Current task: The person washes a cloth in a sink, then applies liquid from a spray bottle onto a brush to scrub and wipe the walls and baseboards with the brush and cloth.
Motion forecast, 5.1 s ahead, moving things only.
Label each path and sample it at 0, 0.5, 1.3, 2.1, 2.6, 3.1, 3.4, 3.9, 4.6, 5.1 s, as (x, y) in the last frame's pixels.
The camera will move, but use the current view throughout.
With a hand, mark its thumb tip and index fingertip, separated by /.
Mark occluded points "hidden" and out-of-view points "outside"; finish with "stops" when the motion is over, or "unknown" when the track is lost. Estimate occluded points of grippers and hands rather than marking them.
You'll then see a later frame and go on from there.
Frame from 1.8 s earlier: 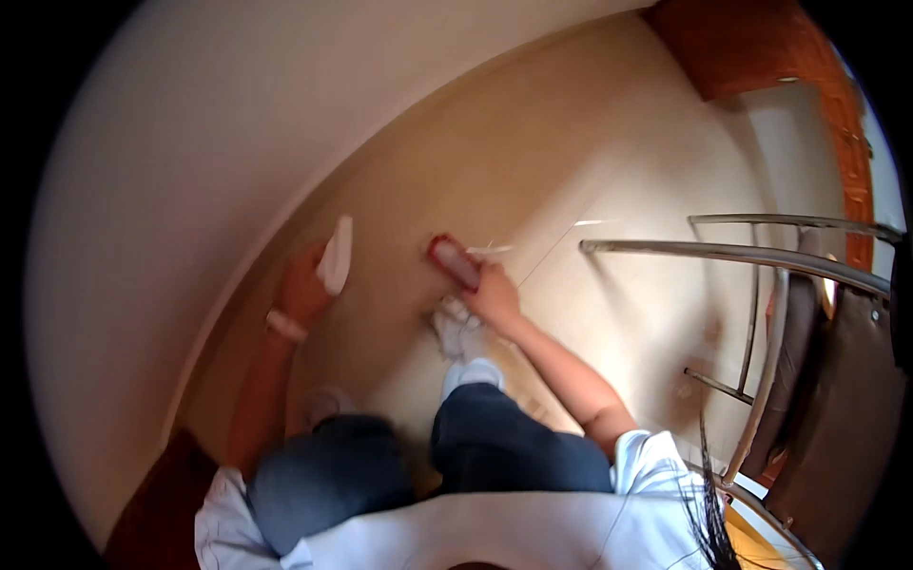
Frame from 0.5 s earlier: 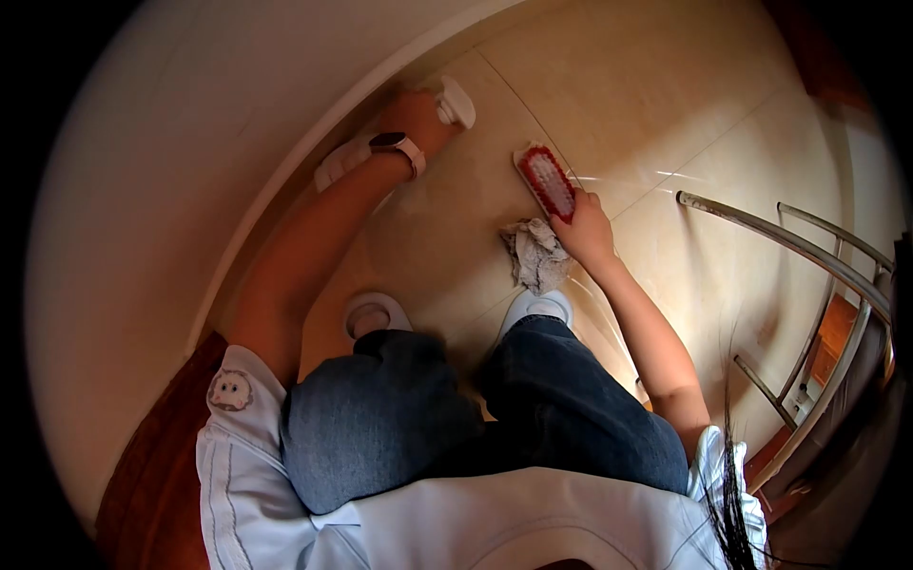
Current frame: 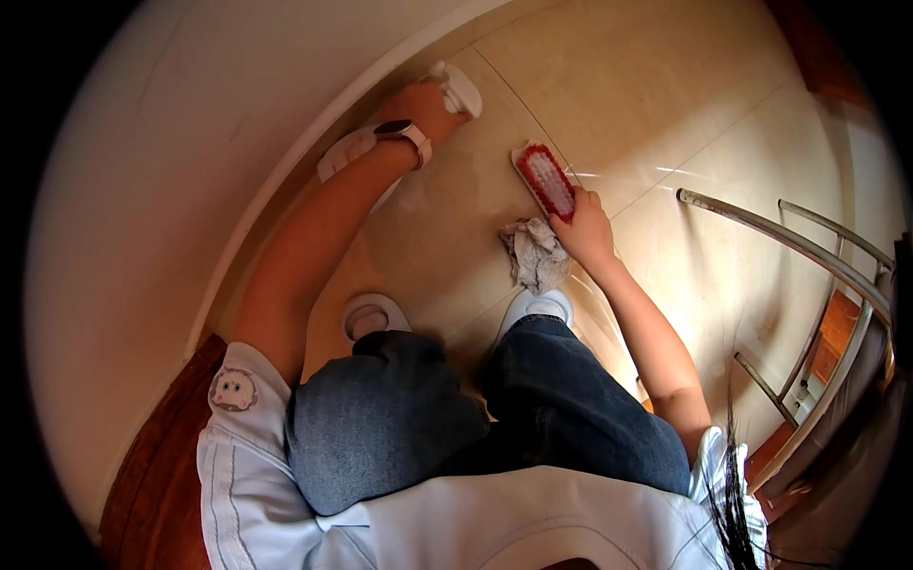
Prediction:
white spray bottle: (391, 128) (419, 144) (356, 247) stops
red and white scrub brush: (545, 180) (548, 178) (604, 154) stops
gray cleaning cloth: (534, 254) (540, 253) (531, 249) (506, 260) (539, 252) (524, 247) (523, 237) (516, 228) (490, 170) (507, 146)
left hand: (470, 115)/(437, 105) (477, 138)/(454, 108) (387, 273)/(358, 260) (488, 285)/(474, 263) (465, 293)/(457, 280) (438, 260)/(438, 264) (463, 256)/(469, 250) (457, 236)/(480, 237) (407, 316)/(407, 311) (409, 312)/(406, 308)
right hand: (556, 215)/(573, 190) (559, 206)/(581, 188) (534, 248)/(556, 221) (520, 281)/(516, 228) (618, 238)/(614, 202) (537, 311)/(542, 285) (495, 269)/(488, 257) (457, 248)/(450, 235) (464, 96)/(453, 84) (488, 71)/(480, 59)

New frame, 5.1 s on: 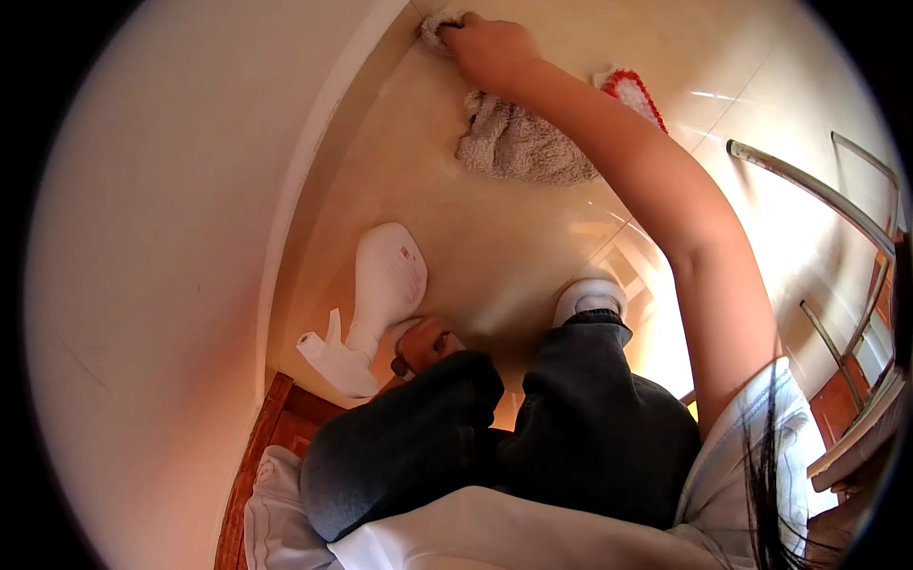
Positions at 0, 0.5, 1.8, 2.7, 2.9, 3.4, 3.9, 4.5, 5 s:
gray cleaning cloth: (514, 135) (505, 139) (506, 97) (486, 210) (516, 182) (482, 148) (498, 160) (496, 175) (494, 192)
left hand: (452, 336)/(447, 333) (456, 336)/(451, 333) (454, 335)/(447, 333) (452, 334)/(445, 335) (451, 335)/(444, 336) (449, 334)/(443, 333) (446, 335)/(441, 335) (446, 334)/(436, 336) (418, 333)/(370, 311)
right hand: (460, 51)/(446, 38) (415, 131)/(410, 123) outside (413, 177)/(401, 171) (455, 55)/(476, 32) (384, 187)/(363, 181) (463, 3)/outside (337, 150)/(378, 100) (536, 192)/(523, 182)

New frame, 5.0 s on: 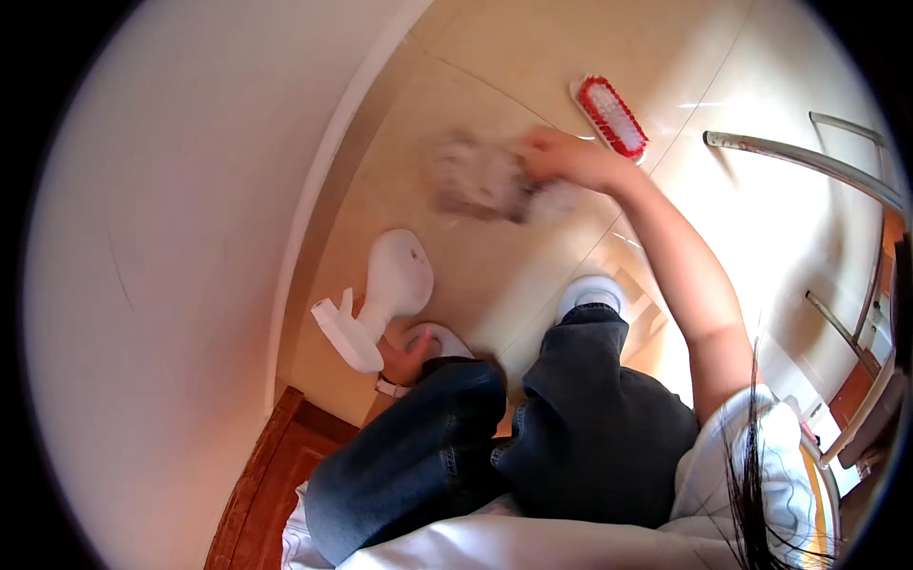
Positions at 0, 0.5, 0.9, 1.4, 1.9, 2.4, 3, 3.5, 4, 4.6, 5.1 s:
white spray bottle: (381, 299) (384, 296) (408, 325) (406, 315) (302, 324) outside hidden hidden hidden hidden hidden
red and white scrub brush: (611, 118) (611, 118) (611, 118) (607, 120) (611, 154) (661, 304) hidden hidden hidden hidden hidden
gray cleaning cloth: (488, 180) (622, 207) (614, 217) (619, 215) (609, 217) (676, 367) hidden hidden hidden hidden hidden
left hand: (426, 328)/(381, 304) (404, 290)/(391, 267) (439, 318)/(427, 298) (428, 315)/(423, 307) (337, 318)/(323, 309) outside unknown
right hand: (522, 174)/(513, 173) (630, 202)/(664, 170) (606, 199)/(645, 176) (605, 149)/(631, 121) (607, 189)/(635, 183) (683, 377)/(721, 317) unknown

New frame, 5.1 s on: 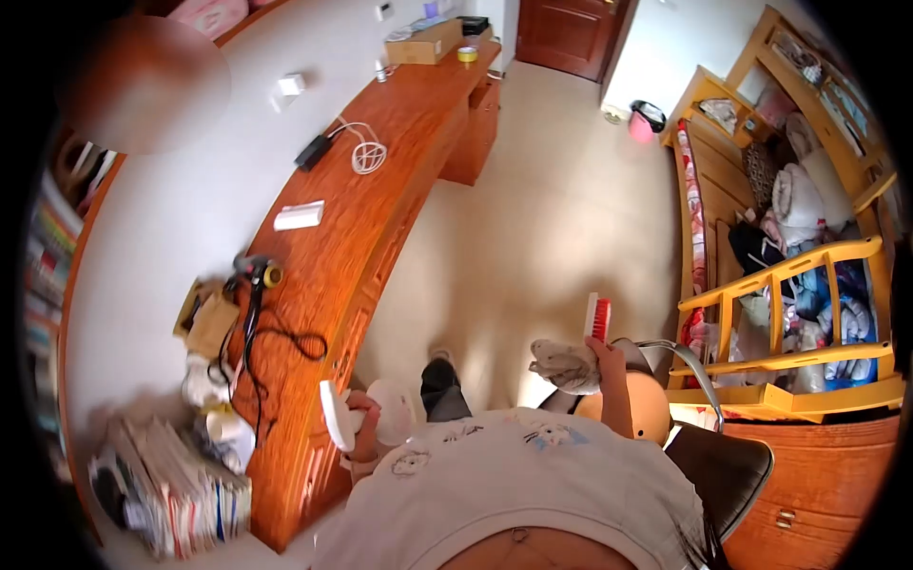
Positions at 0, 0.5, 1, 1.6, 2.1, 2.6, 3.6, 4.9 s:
white spray bottle: (365, 415) (423, 138) (519, 60) (546, 15) (580, 8) (597, 3) (609, 7) (593, 2)
red and white scrub brush: (598, 321) (644, 240) (650, 115) (657, 71) (656, 59) (652, 49) (649, 36) (629, 32)
gray cleaning cloth: (565, 366) (594, 264) (623, 126) (631, 76) (639, 59) hidden hidden (622, 31)
dark red wooden door: (568, 34) (568, 34) (568, 34) (568, 34) (568, 34) (568, 34) outside outside
left hand: (379, 411)/(371, 409) (434, 135)/(430, 138) (526, 59)/(523, 59) (547, 16)/(543, 7) (581, 5)/(578, 1) outside (614, 6)/(613, 2) (593, 2)/outside
right hand: (590, 337)/(588, 342) (631, 247)/(627, 252) (640, 117)/(640, 124) (649, 70)/(650, 76) (648, 56)/(654, 64) (645, 46)/(650, 51) (643, 33)/(649, 37) (627, 31)/(633, 34)

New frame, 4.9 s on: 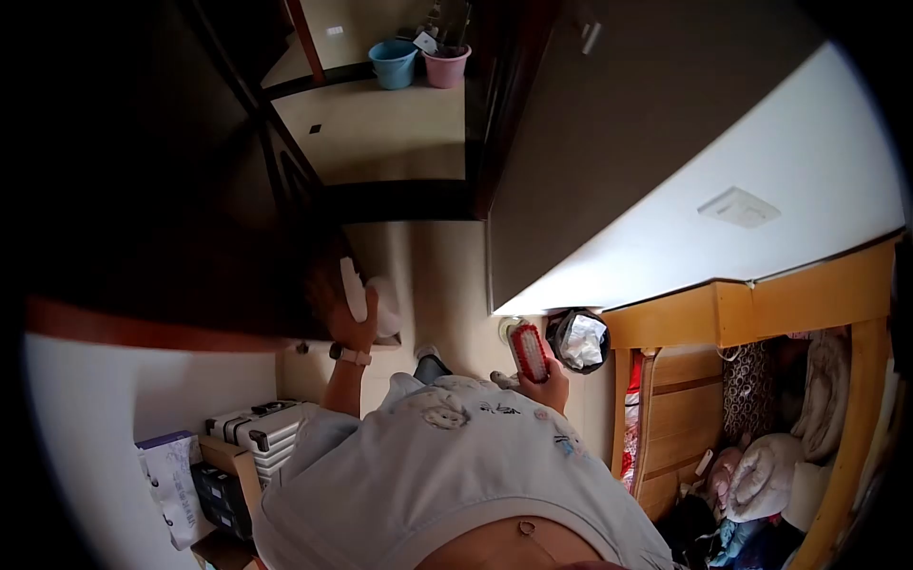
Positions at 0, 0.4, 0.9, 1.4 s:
white spray bottle: (368, 299) (295, 347) (270, 288) (322, 98)
red and white scrub brush: (529, 353) (495, 284) (487, 176) (451, 78)
gray cleaning cloth: (505, 380) (485, 322) (473, 217) (444, 98)
dark red wooden door: (185, 214) (168, 245) (189, 191) (213, 83)
left hand: (371, 291)/(328, 266) (284, 325)/(257, 311) (264, 272)/(245, 272) (312, 91)/(305, 99)
right hand: (521, 373)/(542, 359) (491, 303)/(511, 288) (480, 190)/(499, 181) (448, 85)/(463, 80)

